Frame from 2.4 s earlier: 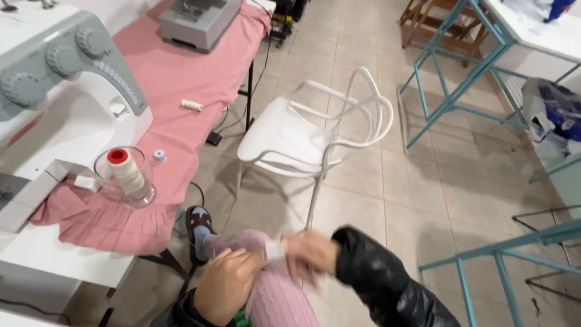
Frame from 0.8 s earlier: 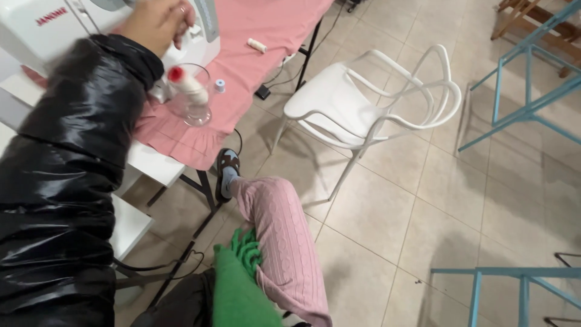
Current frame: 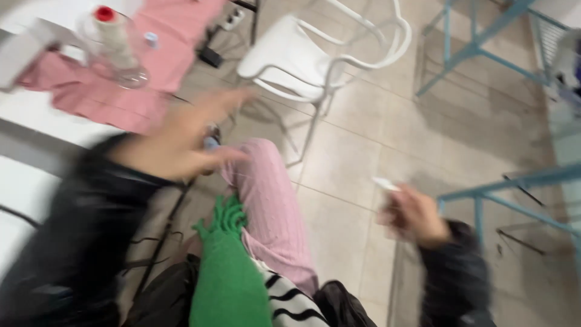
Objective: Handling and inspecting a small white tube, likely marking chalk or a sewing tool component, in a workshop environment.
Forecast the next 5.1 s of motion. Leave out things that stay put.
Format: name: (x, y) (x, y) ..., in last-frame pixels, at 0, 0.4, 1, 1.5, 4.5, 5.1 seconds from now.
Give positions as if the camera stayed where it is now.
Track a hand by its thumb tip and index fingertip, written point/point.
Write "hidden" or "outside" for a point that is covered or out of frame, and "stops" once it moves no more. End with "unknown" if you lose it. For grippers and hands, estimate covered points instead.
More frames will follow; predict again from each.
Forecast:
small white thread tube: (386, 184) (349, 187) (341, 194) (271, 223) (287, 222) (304, 173)
left hand: (233, 156)/(240, 90) (336, 210)/(337, 208) (319, 216)/(323, 214) (282, 200)/(289, 196) unknown
right hand: (406, 193)/(393, 202) (361, 195)/(355, 210) (343, 214)/(345, 226) (300, 212)/(291, 205) (308, 221)/(301, 218) (316, 193)/(318, 207)

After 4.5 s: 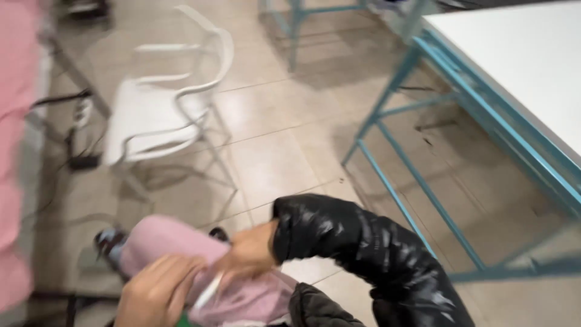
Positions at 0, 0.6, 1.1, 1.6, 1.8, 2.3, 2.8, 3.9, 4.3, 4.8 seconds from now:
small white thread tube: (209, 291) (195, 237) (196, 288) (206, 162) (212, 78) hidden hidden (253, 215) (249, 230) (243, 250)
right hand: (225, 274)/(224, 274) (215, 246)/(232, 253) (202, 261)/(216, 259) (143, 104)/(117, 128) (223, 80)/(212, 108) unknown

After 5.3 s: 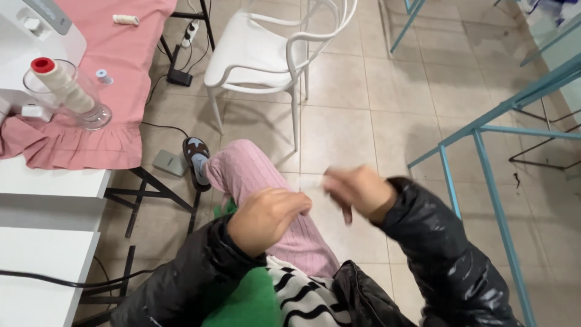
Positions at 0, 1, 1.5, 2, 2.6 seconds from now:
small white thread tube: (311, 210) (306, 235) (305, 248) (305, 243) (294, 192)
left hand: (298, 209)/(304, 205) (297, 215)/(300, 212) (294, 218)/(300, 215) (292, 219)/(298, 215) (282, 218)/(287, 213)
right hand: (325, 197)/(332, 208) (323, 219)/(322, 219) (320, 228)/(318, 227) (319, 226)/(319, 228) (318, 202)/(318, 210)

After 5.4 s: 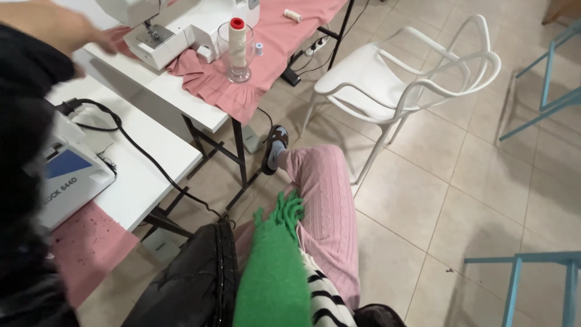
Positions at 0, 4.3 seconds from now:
left hand: (63, 34)/(92, 20) (376, 298)/(383, 302)
right hand: (538, 255)/(526, 244) outside

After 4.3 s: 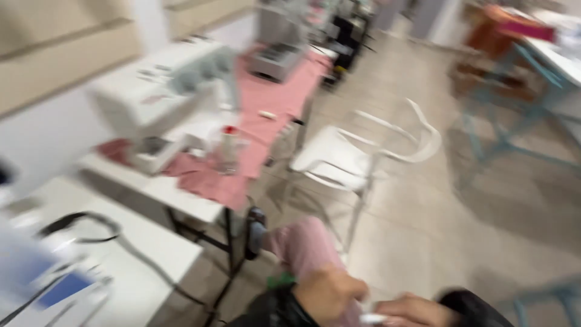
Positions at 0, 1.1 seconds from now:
small white thread tube: (372, 319) (351, 296)
left hand: (353, 296)/(359, 298) (337, 272)/(354, 265)
right hand: (392, 321)/(385, 323) (366, 278)/(362, 288)

